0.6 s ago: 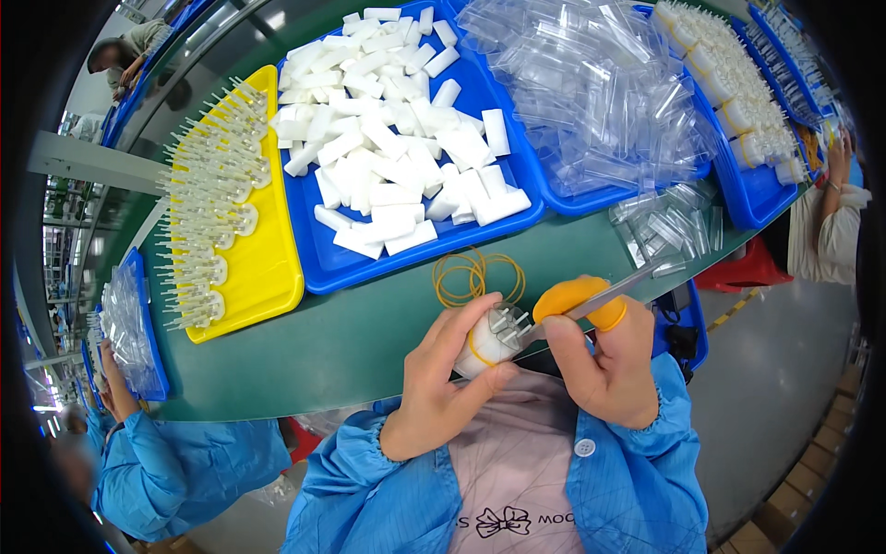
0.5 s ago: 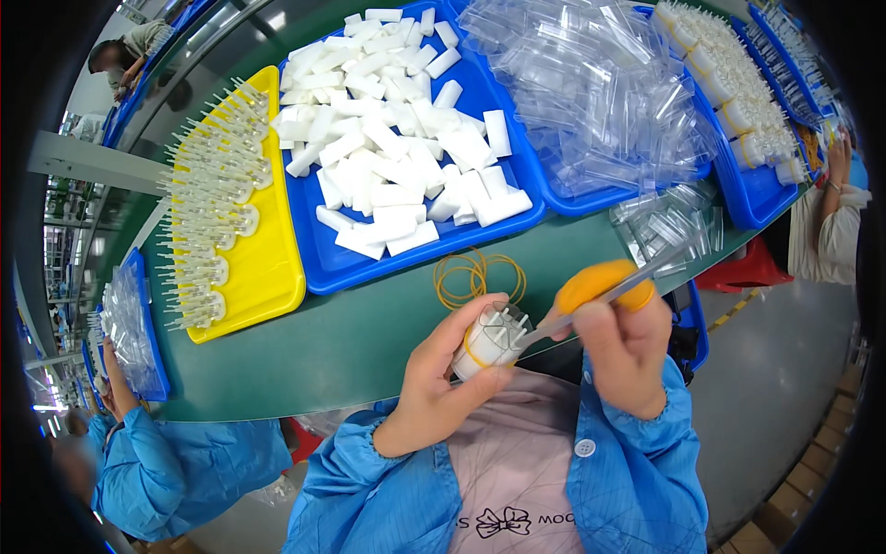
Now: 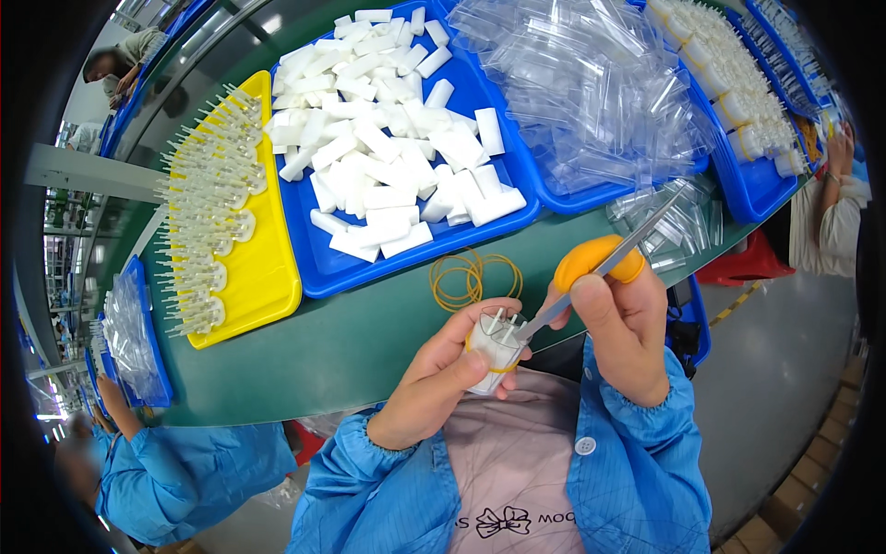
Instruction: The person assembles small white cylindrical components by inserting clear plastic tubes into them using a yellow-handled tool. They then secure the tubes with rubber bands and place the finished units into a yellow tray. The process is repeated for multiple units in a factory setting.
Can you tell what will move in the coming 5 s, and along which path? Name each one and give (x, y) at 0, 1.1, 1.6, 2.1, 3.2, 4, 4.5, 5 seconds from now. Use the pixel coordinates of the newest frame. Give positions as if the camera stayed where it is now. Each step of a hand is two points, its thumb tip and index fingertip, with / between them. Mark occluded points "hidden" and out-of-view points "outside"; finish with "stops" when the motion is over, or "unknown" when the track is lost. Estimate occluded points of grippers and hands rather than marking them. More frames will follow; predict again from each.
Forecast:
white cylindrical assembly with rubber band: (493, 353) (473, 384) (468, 375) (469, 361) (472, 371) (485, 375) (420, 352) (442, 342)
thin metal tool: (598, 271) (604, 342) (596, 306) (579, 324) (602, 292) (614, 288) hidden hidden
left hand: (486, 352)/(512, 303) (459, 416)/(487, 341) (452, 395)/(488, 329) (462, 378)/(477, 311) (442, 343)/(511, 334) (435, 323)/(517, 323) (374, 324)/(456, 301) (390, 317)/(464, 290)
right hand: (579, 284)/(561, 273) (529, 375)/(527, 350) (544, 344)/(532, 329) (516, 352)/(520, 326) (546, 328)/(531, 310) (579, 305)/(566, 288) (579, 308)/(572, 287) (500, 394)/(502, 305)

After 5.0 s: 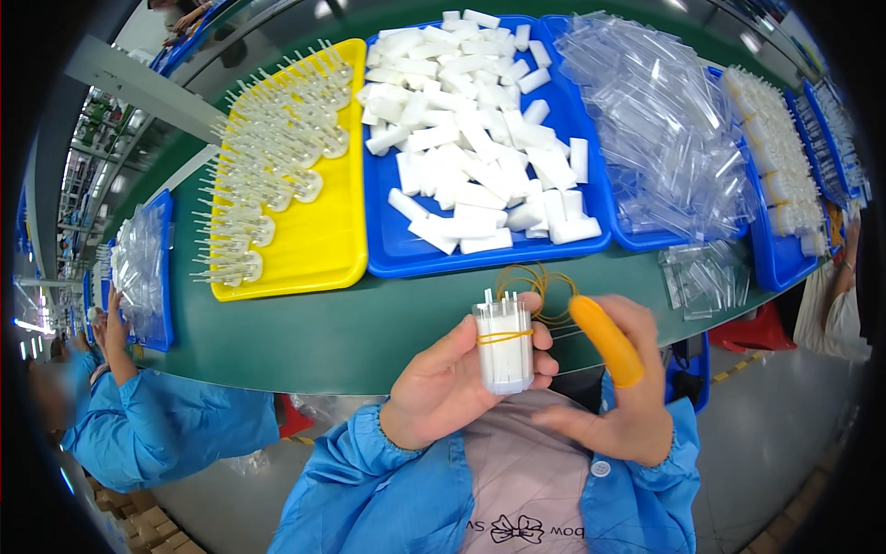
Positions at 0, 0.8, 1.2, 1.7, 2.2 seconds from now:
white cylindrical assembly with rubber band: (505, 345) (532, 351) (536, 360) (538, 348) (536, 350)
left hand: (463, 311)/(533, 300) (497, 325)/(545, 311) (519, 359)/(541, 297) (519, 349)/(538, 290) (518, 348)/(542, 295)
right hand: (548, 403)/(576, 320) (533, 392)/(552, 314) (534, 389)/(545, 321) (541, 372)/(552, 313) (546, 383)/(556, 317)

